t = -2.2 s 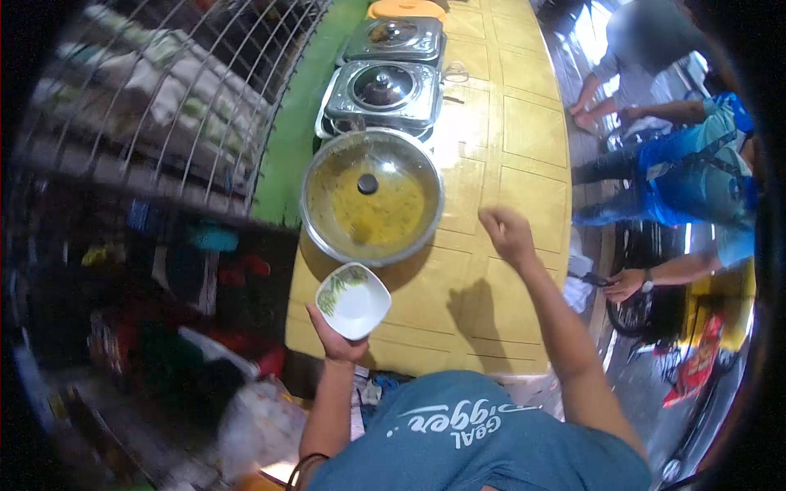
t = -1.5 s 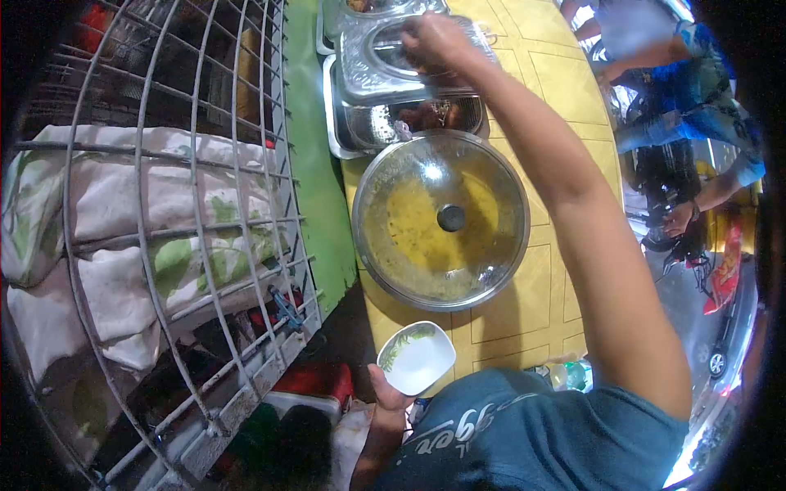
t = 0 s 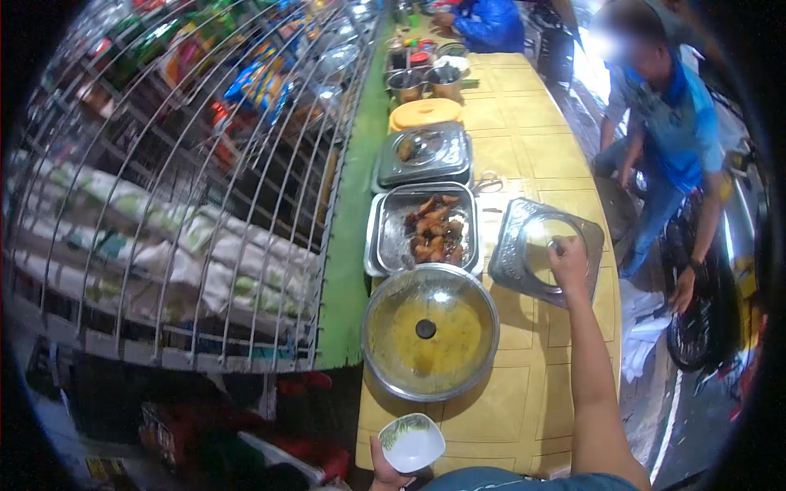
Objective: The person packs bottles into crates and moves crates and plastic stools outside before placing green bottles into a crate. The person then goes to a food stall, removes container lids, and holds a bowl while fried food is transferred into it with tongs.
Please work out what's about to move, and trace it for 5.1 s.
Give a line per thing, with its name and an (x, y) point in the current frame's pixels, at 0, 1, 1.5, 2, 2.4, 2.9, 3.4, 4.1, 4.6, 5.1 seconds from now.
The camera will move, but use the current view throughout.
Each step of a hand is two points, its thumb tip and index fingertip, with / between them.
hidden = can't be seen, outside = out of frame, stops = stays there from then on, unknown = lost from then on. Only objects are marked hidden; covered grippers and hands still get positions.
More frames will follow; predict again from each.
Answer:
small white bowl with green leaf print: (411, 443) (406, 443) (402, 421) (384, 422) (381, 438) (496, 464) (545, 483) (565, 439) (559, 427) (552, 418)
square steel lid with round glass window: (548, 250) (549, 300) (545, 310) stops
left hand: (369, 436)/(408, 422) (371, 429)/(405, 421) (368, 403)/(401, 397) (354, 399)/(389, 401) (353, 418)/(384, 420) (485, 467)/(501, 455) outside/(534, 480) (549, 456)/(548, 441) (542, 438)/(544, 424) (548, 422)/(538, 420)
right hand: (553, 252)/(557, 241) (549, 297)/(555, 287) (506, 289)/(510, 290) (481, 303)/(484, 304) (499, 311)/(500, 304) (614, 421)/(606, 415) (640, 402)/(633, 397) (536, 183)/(531, 183) (462, 138)/(460, 139) (472, 120)/(477, 125)

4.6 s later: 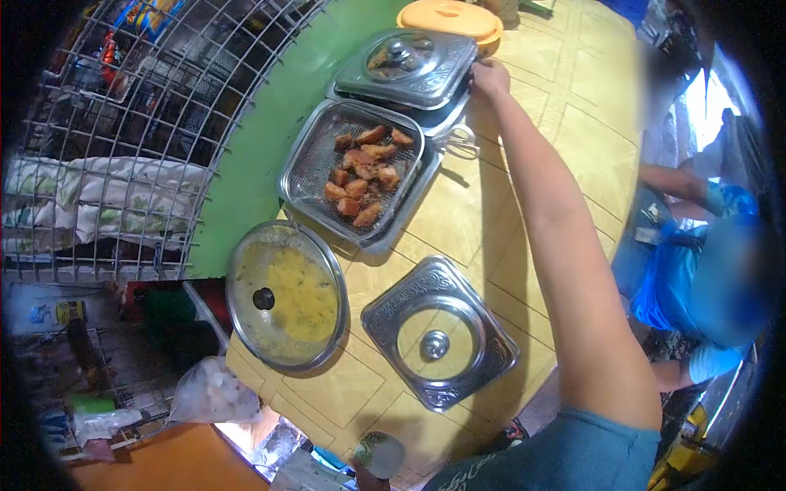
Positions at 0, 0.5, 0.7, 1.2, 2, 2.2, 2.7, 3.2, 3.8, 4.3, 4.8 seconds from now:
small white bowl with green leaf print: (379, 454) (372, 446) (372, 450) (354, 456) (260, 488) (286, 471) (369, 412) (353, 268) (380, 295) (389, 313) (361, 281)
black tongs: (470, 79) (485, 71) (506, 67) (478, 300) outside (346, 350) (373, 118) (360, 172) (339, 181) (331, 169) (352, 184)
long thin fried pork piece: hidden hidden hidden hidden hidden hidden hidden (322, 188) (377, 289) (386, 308) (357, 274)
chunky fried pork piece: hidden hidden hidden hidden hidden hidden hidden hidden hidden (312, 184) (328, 194)
left hand: (355, 453)/(372, 440) (360, 449)/(363, 435) (361, 455)/(359, 443) (336, 463)/(345, 446) outside/(267, 477) (279, 486)/(279, 463) (317, 421)/(350, 392) (320, 290)/(354, 264) (338, 312)/(378, 289) (349, 327)/(391, 308) (324, 305)/(361, 277)
right hand: (475, 65)/(475, 66) (498, 47)/(503, 57) (524, 42)/(527, 51) (524, 346)/(485, 298) outside (355, 383)/(361, 374) (411, 121)/(406, 95) (390, 175)/(373, 147) (354, 193)/(353, 165) (351, 173)/(357, 151) (375, 195)/(366, 162)

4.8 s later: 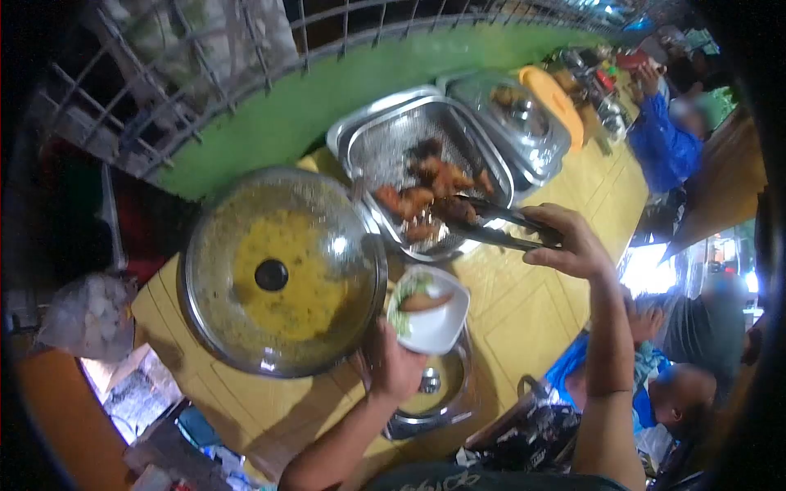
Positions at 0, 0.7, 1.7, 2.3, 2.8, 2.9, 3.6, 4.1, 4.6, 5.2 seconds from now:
small white bowl with green leaf print: (427, 309) (431, 315) (437, 359) (446, 366) (442, 309) (443, 294) (445, 296) (450, 307) (436, 313) (451, 342)
black tongs: (497, 225) (545, 243) (494, 169) (467, 150) (540, 203) (542, 224) (519, 278) (499, 305) (514, 308) (460, 184)
long thin fried pork piece: (425, 301) (425, 304) (432, 355) (437, 360) (430, 298) (434, 281) (437, 282) hidden hidden (439, 346)
chunky fried pork piece: (456, 210) (434, 328) (438, 372) (447, 381) (444, 321) (448, 305) (444, 312) (440, 328) (430, 333) (448, 362)
large fried pork piece with rind: hidden hidden hidden (440, 149) (491, 184) (492, 195) (469, 275) (455, 291) (438, 308) (438, 340)
left hand: (375, 321)/(413, 300) (375, 322)/(412, 301) (384, 358)/(425, 344) (393, 366)/(434, 349) (391, 312)/(427, 296) (393, 298)/(431, 282) (391, 289)/(428, 273) (392, 287)/(442, 287) (383, 302)/(426, 297) (404, 327)/(445, 325)
right hand: (529, 256)/(522, 217) (563, 274)/(562, 229) (511, 192)/(514, 169) (493, 164)/(496, 153) (558, 220)/(540, 225) (562, 243)/(539, 241) (545, 311)/(545, 279) (542, 322)/(531, 280) (548, 327)/(540, 278) (473, 221)/(489, 186)

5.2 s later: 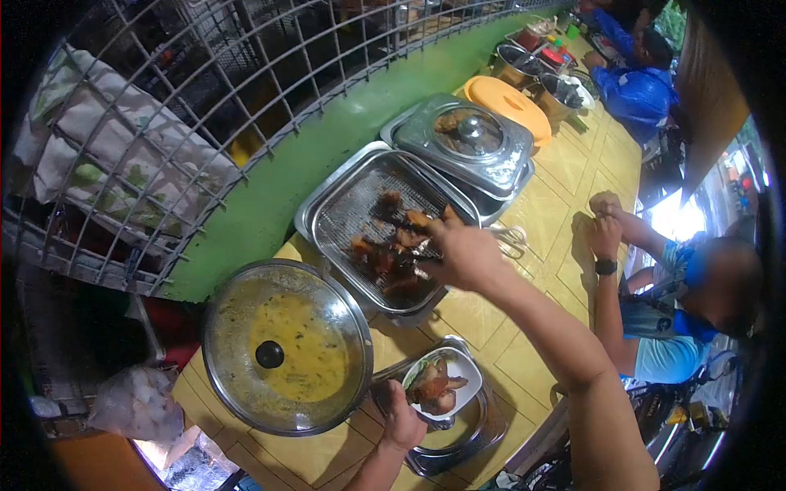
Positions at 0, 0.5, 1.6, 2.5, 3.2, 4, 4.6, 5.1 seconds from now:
small white bowl with green leaf print: (442, 383) (438, 396) (422, 348) (417, 346) (432, 362) (429, 372) (431, 374) (423, 360)
black tongs: (411, 236) (479, 247) (493, 334) (506, 284) (466, 218) (448, 211) (471, 217) (451, 212)
long thin fried pork piece: (447, 384) (447, 398) (434, 345) (445, 285) (420, 268) stops
chunky fried pork piece: (442, 401) (437, 415) (427, 367) (421, 356) (434, 371) (432, 382) (434, 384) (428, 371)
large fried pork piece with rind: (429, 383) (424, 397) (409, 348) (403, 331) (419, 346) (417, 356) (421, 358) (409, 345)
left hand: (389, 378)/(437, 367) (387, 391)/(434, 381) (373, 353)/(415, 334) (368, 356)/(400, 333) (381, 369)/(416, 349) (375, 376)/(415, 355) (377, 378)/(419, 357) (371, 369)/(409, 346)
right hand: (433, 267)/(442, 227) (505, 256)/(499, 231) (535, 341)/(517, 307) (542, 297)/(529, 268) (492, 225)/(489, 207) (477, 217)/(476, 199) (495, 231)/(493, 219) (476, 222)/(476, 202)

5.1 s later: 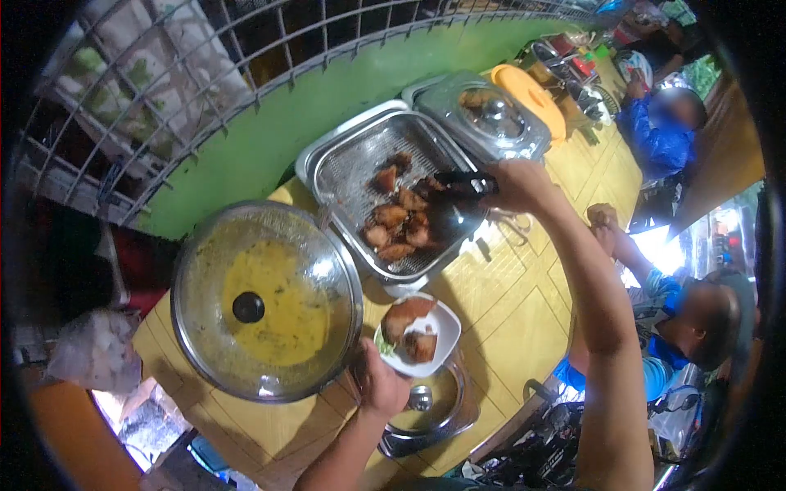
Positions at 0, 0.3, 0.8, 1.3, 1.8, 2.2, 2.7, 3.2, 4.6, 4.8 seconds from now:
small white bowl with green leaf print: (416, 334) (415, 311) (416, 300) (427, 310) (431, 313) (429, 322) (437, 322) (425, 337) (406, 332) (407, 329)
black tongs: (467, 185) (472, 185) (490, 280) (482, 287) (481, 297) (488, 297) (496, 311) (483, 201) (503, 214) (495, 217)
chunky fried pork piece: (420, 346) (420, 321) (424, 314) (432, 329) (436, 329) (435, 342) (440, 339) (430, 356) (415, 350) (417, 347)
large fried pork piece with rind: (404, 315) (396, 297) (400, 282) (413, 293) (416, 299) (415, 306) (417, 312) (408, 326) (382, 326) (383, 322)
small browned fried pork piece: (430, 188) (432, 178) (431, 293) (436, 299) (439, 302) (438, 313) (439, 317) (431, 336) (416, 322) (416, 318)
left hand: (361, 337)/(401, 316) (368, 319)/(399, 300) (364, 311)/(404, 291) (376, 317)/(415, 309) (382, 318)/(418, 305) (379, 327)/(415, 316) (384, 326)/(419, 308) (373, 343)/(409, 323) (354, 352)/(387, 319) (358, 349)/(388, 316)
right hand: (491, 200)/(493, 181) (497, 201)/(491, 179) (531, 297)/(510, 254) (521, 307)/(499, 254) (525, 314)/(503, 262) (528, 318)/(507, 263) (537, 332)/(522, 277) (506, 220)/(510, 204) (530, 234)/(524, 205) (522, 238)/(519, 212)

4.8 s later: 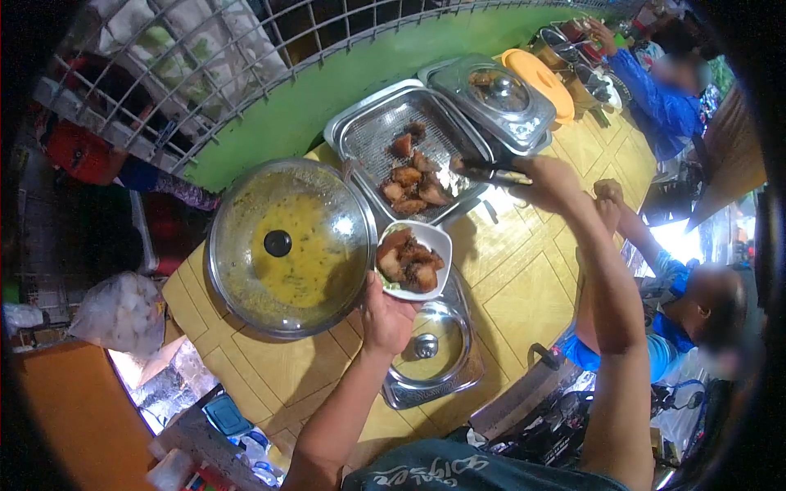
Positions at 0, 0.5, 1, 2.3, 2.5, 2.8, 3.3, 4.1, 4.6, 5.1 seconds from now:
small white bowl with green leaf print: (413, 260) (333, 315) (271, 361) (323, 387) (345, 356) (374, 276) (387, 256) (385, 302) (402, 300) (408, 302)
black tongs: (495, 173) (458, 238) (408, 333) (507, 187) (481, 154) (477, 254) (476, 241) (477, 152) (473, 169) (460, 156)
chunky fried pork piece: (421, 277) (345, 332) (287, 375) (331, 406) (350, 374) (382, 294) (399, 271) (394, 318) (409, 315) (413, 318)
large fried pork piece with rind: (392, 253) (308, 311) (250, 360) (300, 377) (322, 345) (353, 268) (369, 249) (365, 294) (383, 293) (390, 295)
small browned fried pork piece: (422, 257) (341, 309) (276, 353) (332, 385) (352, 355) (382, 271) (415, 241) (437, 148) hidden hidden
left hand: (369, 273)/(398, 251) (283, 341)/(311, 304) (238, 391)/(261, 349) (271, 400)/(297, 366) (291, 369)/(322, 335) (322, 293)/(355, 267) (338, 268)/(379, 251) (330, 312)/(366, 288) (349, 306)/(387, 287) (356, 308)/(391, 291)
right hand: (519, 192)/(516, 170) (466, 278)/(476, 235) (423, 360)/(435, 324) (530, 218)/(533, 179) (511, 181)/(503, 139) (514, 273)/(495, 223) (508, 265)/(496, 230) (503, 169)/(501, 150) (498, 187)/(493, 166) (482, 164)/(473, 143)

